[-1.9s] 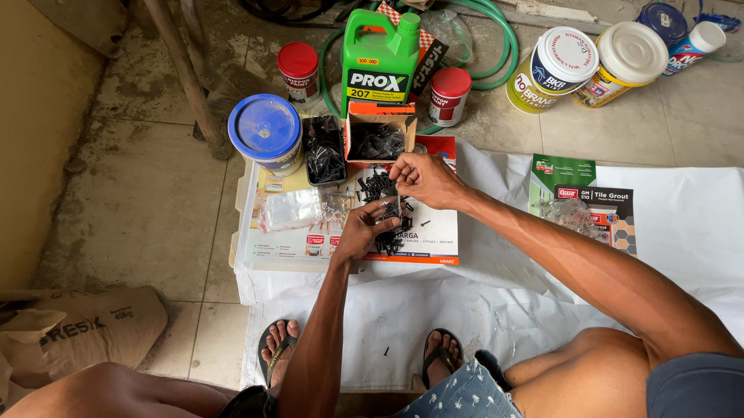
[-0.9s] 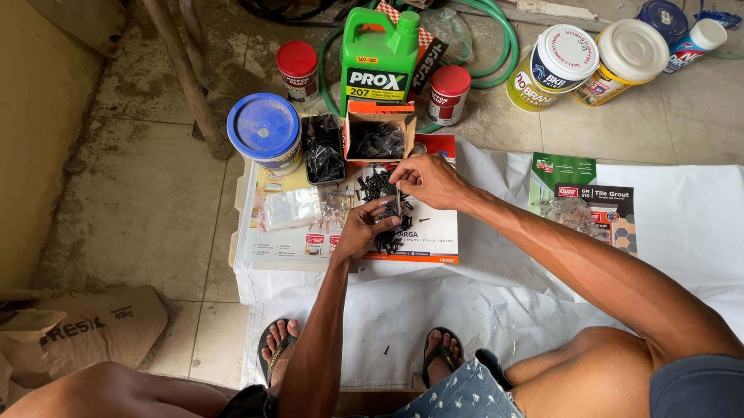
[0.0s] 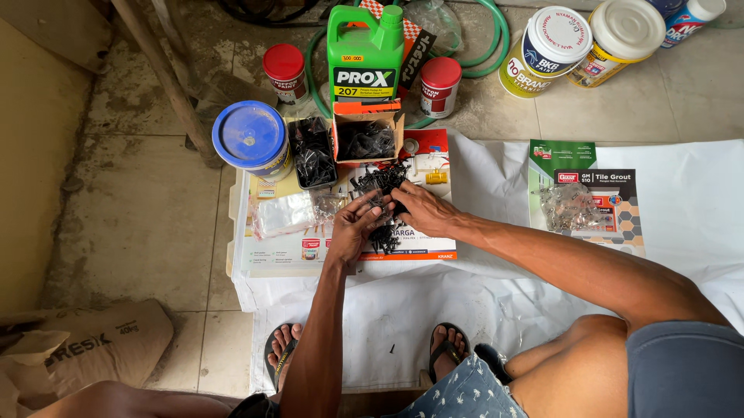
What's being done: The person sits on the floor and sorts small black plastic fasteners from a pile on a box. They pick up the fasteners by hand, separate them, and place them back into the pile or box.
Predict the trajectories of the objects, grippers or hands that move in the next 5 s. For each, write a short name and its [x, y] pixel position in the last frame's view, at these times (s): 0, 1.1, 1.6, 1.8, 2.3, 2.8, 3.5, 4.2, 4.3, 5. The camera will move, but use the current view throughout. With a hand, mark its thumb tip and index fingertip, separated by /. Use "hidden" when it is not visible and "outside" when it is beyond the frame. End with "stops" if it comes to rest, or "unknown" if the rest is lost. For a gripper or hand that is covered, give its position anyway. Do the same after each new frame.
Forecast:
right hand: [401, 217]/[395, 204] [393, 174]/[392, 167] [379, 181]/[375, 176] [383, 184]/[378, 179] [385, 186]/[379, 183] [380, 182]/[375, 181] [415, 210]/[413, 206] [416, 204]/[410, 205] [415, 200]/[410, 198] [389, 184]/[381, 184]

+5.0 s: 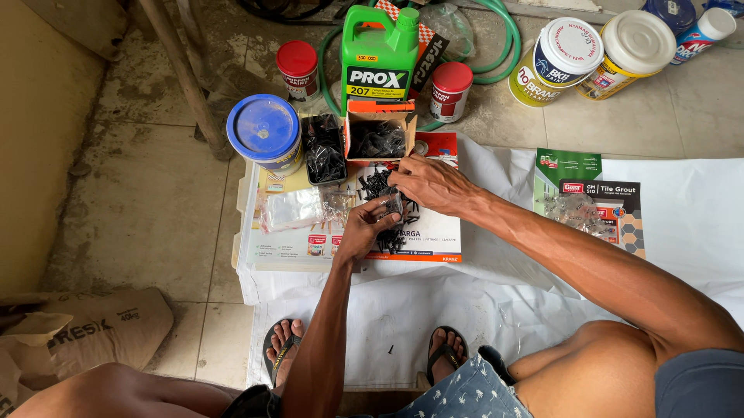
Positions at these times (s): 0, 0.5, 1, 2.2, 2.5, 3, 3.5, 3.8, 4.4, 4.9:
right hand: [402, 185]/[394, 184] [393, 183]/[388, 179] [421, 217]/[411, 201] [413, 180]/[405, 174] [405, 187]/[393, 188] [401, 185]/[398, 182] [421, 219]/[417, 209] [421, 223]/[415, 213] [421, 182]/[413, 173] [405, 183]/[395, 177]

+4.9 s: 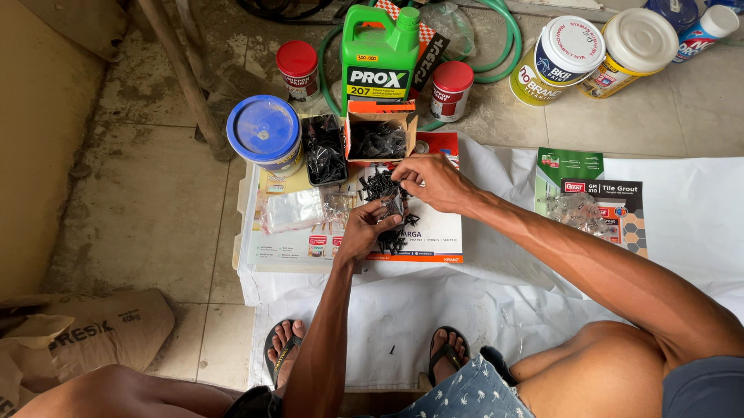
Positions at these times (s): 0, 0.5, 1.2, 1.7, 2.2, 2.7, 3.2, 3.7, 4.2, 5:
small clear plastic bag of black fasteners: [392, 208] [392, 209] [392, 208] [393, 209] [393, 208] [393, 209] [392, 209] [389, 204] [380, 194] [387, 210]
left hand: [404, 219]/[400, 196] [403, 221]/[399, 197] [403, 220]/[400, 196] [403, 219]/[399, 197] [403, 220]/[399, 196] [402, 220]/[393, 196] [407, 221]/[399, 194] [404, 213]/[396, 187] [394, 202]/[383, 172] [403, 223]/[393, 191]
right hand: [405, 184]/[395, 178] [406, 182]/[399, 177] [419, 223]/[416, 220] [419, 189]/[414, 185] [398, 174]/[392, 167] [396, 187]/[392, 180] [394, 189]/[389, 178] [395, 186]/[390, 176] [417, 219]/[412, 216] [419, 193]/[422, 193]

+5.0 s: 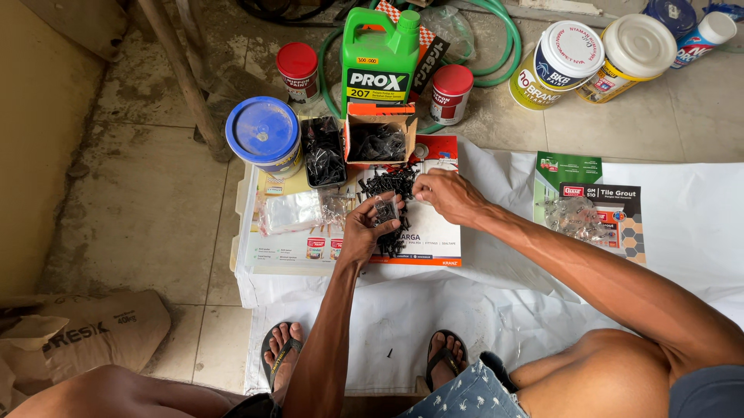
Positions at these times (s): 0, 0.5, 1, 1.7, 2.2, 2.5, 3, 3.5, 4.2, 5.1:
right hand: [419, 195]/[421, 196] [402, 183]/[401, 183] [413, 200]/[412, 199] [417, 223]/[413, 215] [421, 195]/[415, 185] [401, 196]/[395, 187] [398, 191]/[391, 186] [411, 235]/[403, 221] [424, 224]/[419, 222] [416, 208]/[411, 207]

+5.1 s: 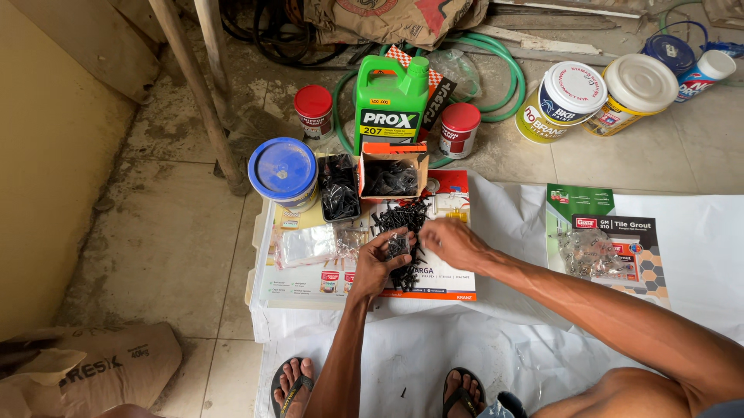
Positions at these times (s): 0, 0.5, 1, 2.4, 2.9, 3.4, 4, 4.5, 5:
right hand: [428, 242]/[423, 241] [432, 259]/[435, 259] [414, 233]/[418, 231] [417, 269]/[417, 265] [429, 262]/[419, 253] [425, 233]/[422, 221] [407, 226]/[402, 220] [403, 258]/[401, 242] [407, 247]/[408, 247]

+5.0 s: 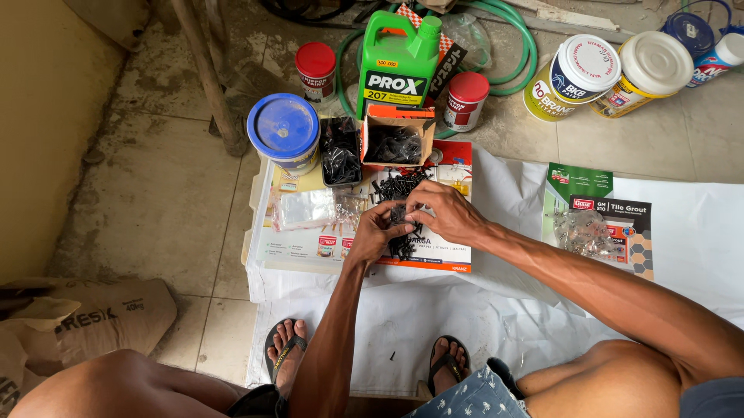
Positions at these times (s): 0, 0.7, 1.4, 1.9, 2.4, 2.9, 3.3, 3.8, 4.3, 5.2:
small clear plastic bag of black fasteners: [400, 216] [408, 196] [394, 123] [393, 129] hidden hidden hidden hidden hidden hidden
left hand: [414, 231]/[408, 204] [415, 204]/[415, 189] [392, 129]/[400, 121] [388, 131]/[397, 126] [408, 191]/[412, 185] [393, 223]/[387, 228] [392, 234]/[389, 233] [389, 246]/[380, 238] [377, 242]/[372, 241] [377, 243]/[371, 239]
right hand: [410, 215]/[412, 214] [426, 197]/[432, 185] [426, 238]/[432, 234] [426, 239]/[430, 235] [431, 233]/[432, 226] [442, 242]/[433, 217] [393, 221]/[389, 219] [335, 207]/[341, 205] [332, 202]/[332, 194] [322, 209]/[329, 201]

